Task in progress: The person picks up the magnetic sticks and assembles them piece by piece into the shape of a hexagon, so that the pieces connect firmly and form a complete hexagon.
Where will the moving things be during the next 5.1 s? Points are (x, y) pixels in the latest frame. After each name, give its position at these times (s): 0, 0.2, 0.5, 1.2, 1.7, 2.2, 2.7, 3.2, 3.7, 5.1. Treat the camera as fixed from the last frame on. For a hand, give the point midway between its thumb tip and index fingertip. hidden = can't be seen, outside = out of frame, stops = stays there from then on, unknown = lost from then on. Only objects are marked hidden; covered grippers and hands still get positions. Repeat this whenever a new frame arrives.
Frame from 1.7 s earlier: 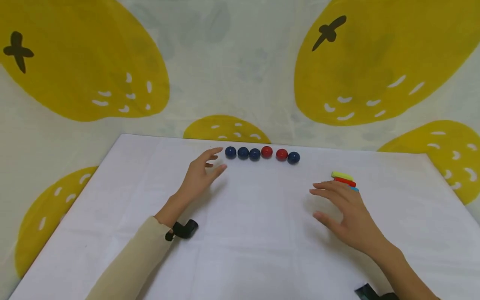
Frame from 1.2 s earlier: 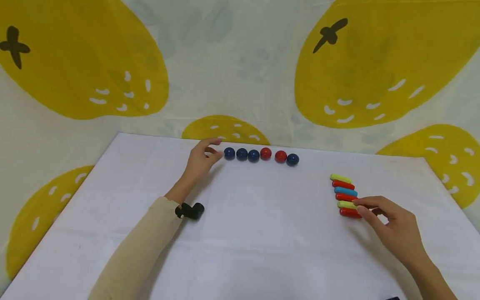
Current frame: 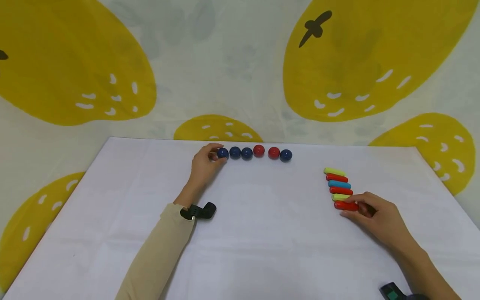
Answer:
dark blue magnetic ball: (223, 153) (221, 153) (222, 154) (229, 163) (251, 196) (251, 207) (249, 210) (250, 212) (249, 217) (232, 212)
red magnetic stick: (347, 206) (348, 207) (348, 208) (335, 196) (299, 193) (280, 200) (272, 208) (270, 210) (265, 209) (250, 204)
left hand: (229, 153) (227, 152) (228, 154) (235, 164) (258, 197) (258, 208) (256, 212) (257, 214) (257, 216) (254, 206)
right hand: (352, 211) (353, 211) (353, 212) (340, 202) (302, 196) (282, 203) (273, 210) (270, 212) (272, 204) (277, 177)

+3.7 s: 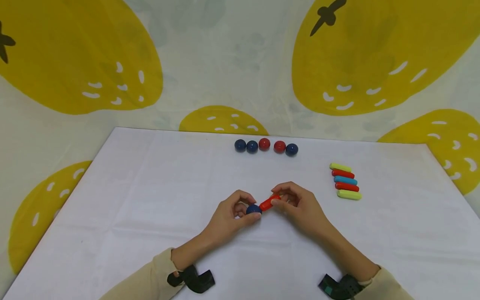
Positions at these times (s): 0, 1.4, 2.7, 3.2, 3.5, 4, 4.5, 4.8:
dark blue magnetic ball: (253, 211) (237, 205) (236, 207) (236, 207) (236, 208) (236, 208) (236, 209) (241, 219)
red magnetic stick: (269, 203) (255, 198) stops
dark blue magnetic ball: (292, 149) (292, 149) (291, 149) (294, 154) (286, 165) (271, 182) (267, 188) (266, 188)
left hand: (262, 210) (259, 200) stops
right hand: (277, 199) (283, 172) (297, 147) (301, 151) (294, 162) (278, 180) (274, 186) (274, 186)

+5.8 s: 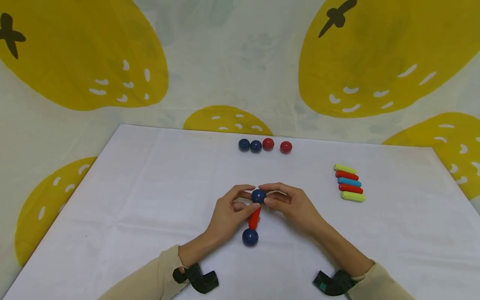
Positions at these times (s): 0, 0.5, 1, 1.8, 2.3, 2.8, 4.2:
yellow magnetic stick: (344, 168) (344, 168) (344, 168) (343, 168) (343, 167) (346, 160) (278, 192)
right hand: (268, 196) (273, 194) (327, 164) (358, 165) (355, 166) (358, 159) (287, 190)

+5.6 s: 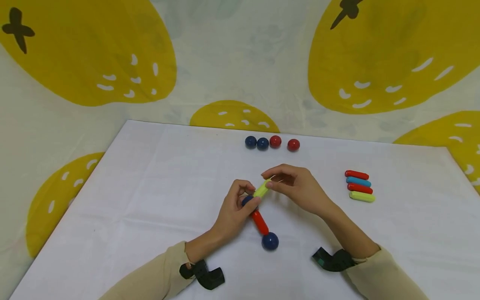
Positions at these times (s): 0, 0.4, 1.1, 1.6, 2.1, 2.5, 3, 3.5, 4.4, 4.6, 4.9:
dark blue magnetic ball: (247, 202) (248, 203) (245, 204) (246, 205) (245, 205) (245, 205) (242, 201) (239, 201) (238, 203) (243, 210) (246, 217)
yellow magnetic stick: (263, 189) (263, 189) (260, 192) (261, 193) (261, 194) (261, 194) (257, 189) (254, 188) (254, 189) (254, 192) (252, 198)
red magnetic ball: (293, 145) (293, 145) (293, 145) (293, 145) (289, 151) (288, 154) (280, 155) (271, 167) (264, 176) (261, 177) (255, 179)
left hand: (263, 195) (265, 195) (265, 195) (266, 195) (266, 197) (266, 196) (263, 192) (261, 190) (259, 190) (258, 189) (256, 187)
right hand: (271, 182) (276, 174) (306, 142) (299, 146) (296, 149) (293, 152) (285, 155) (275, 167) (270, 176) (268, 176) (263, 176)

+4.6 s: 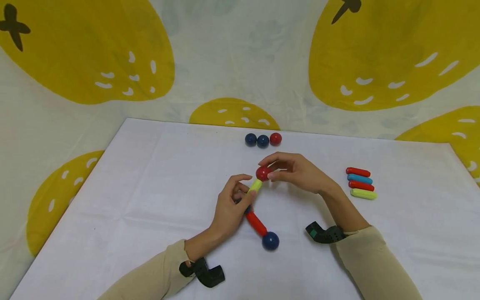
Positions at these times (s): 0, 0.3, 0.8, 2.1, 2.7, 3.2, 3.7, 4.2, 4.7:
dark blue magnetic ball: (270, 241) (281, 239) (280, 244) stops
red magnetic stick: (257, 223) (264, 226) (262, 233) stops
dark blue magnetic ball: (245, 207) (248, 214) (244, 223) stops
yellow magnetic stick: (255, 188) (253, 195) (246, 207) stops
red magnetic ball: (263, 173) (256, 175) (248, 183) stops
red magnetic stick: (359, 172) (359, 172) (359, 172) (357, 172) (356, 170) (360, 163) (336, 156) (303, 157) (274, 166)
right hand: (269, 172) (264, 173) (262, 175) (368, 166) (368, 169) (370, 162) (346, 156) (312, 156) (282, 165)

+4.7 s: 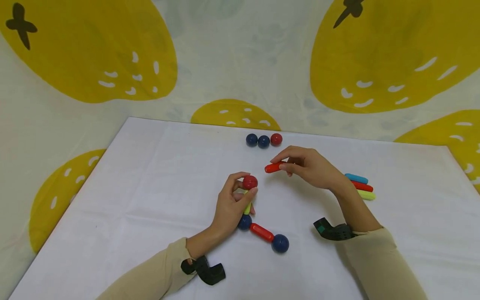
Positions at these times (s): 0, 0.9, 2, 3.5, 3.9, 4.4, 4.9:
dark blue magnetic ball: (280, 243) (284, 241) (284, 236) stops
dark blue magnetic ball: (245, 222) (245, 226) (244, 230) stops
yellow magnetic stick: (247, 207) (245, 209) (241, 211) stops
red magnetic ball: (250, 182) (243, 185) (233, 189) stops
red magnetic stick: (275, 167) (257, 174) (245, 175) stops
red magnetic ball: (276, 139) (276, 139) (276, 139) (275, 140) (276, 144) (272, 148) (260, 157)
left hand: (259, 183) (254, 183) (248, 180) stops
right hand: (283, 165) (264, 170) (253, 169) (280, 140) (279, 143) (276, 147) (265, 156)

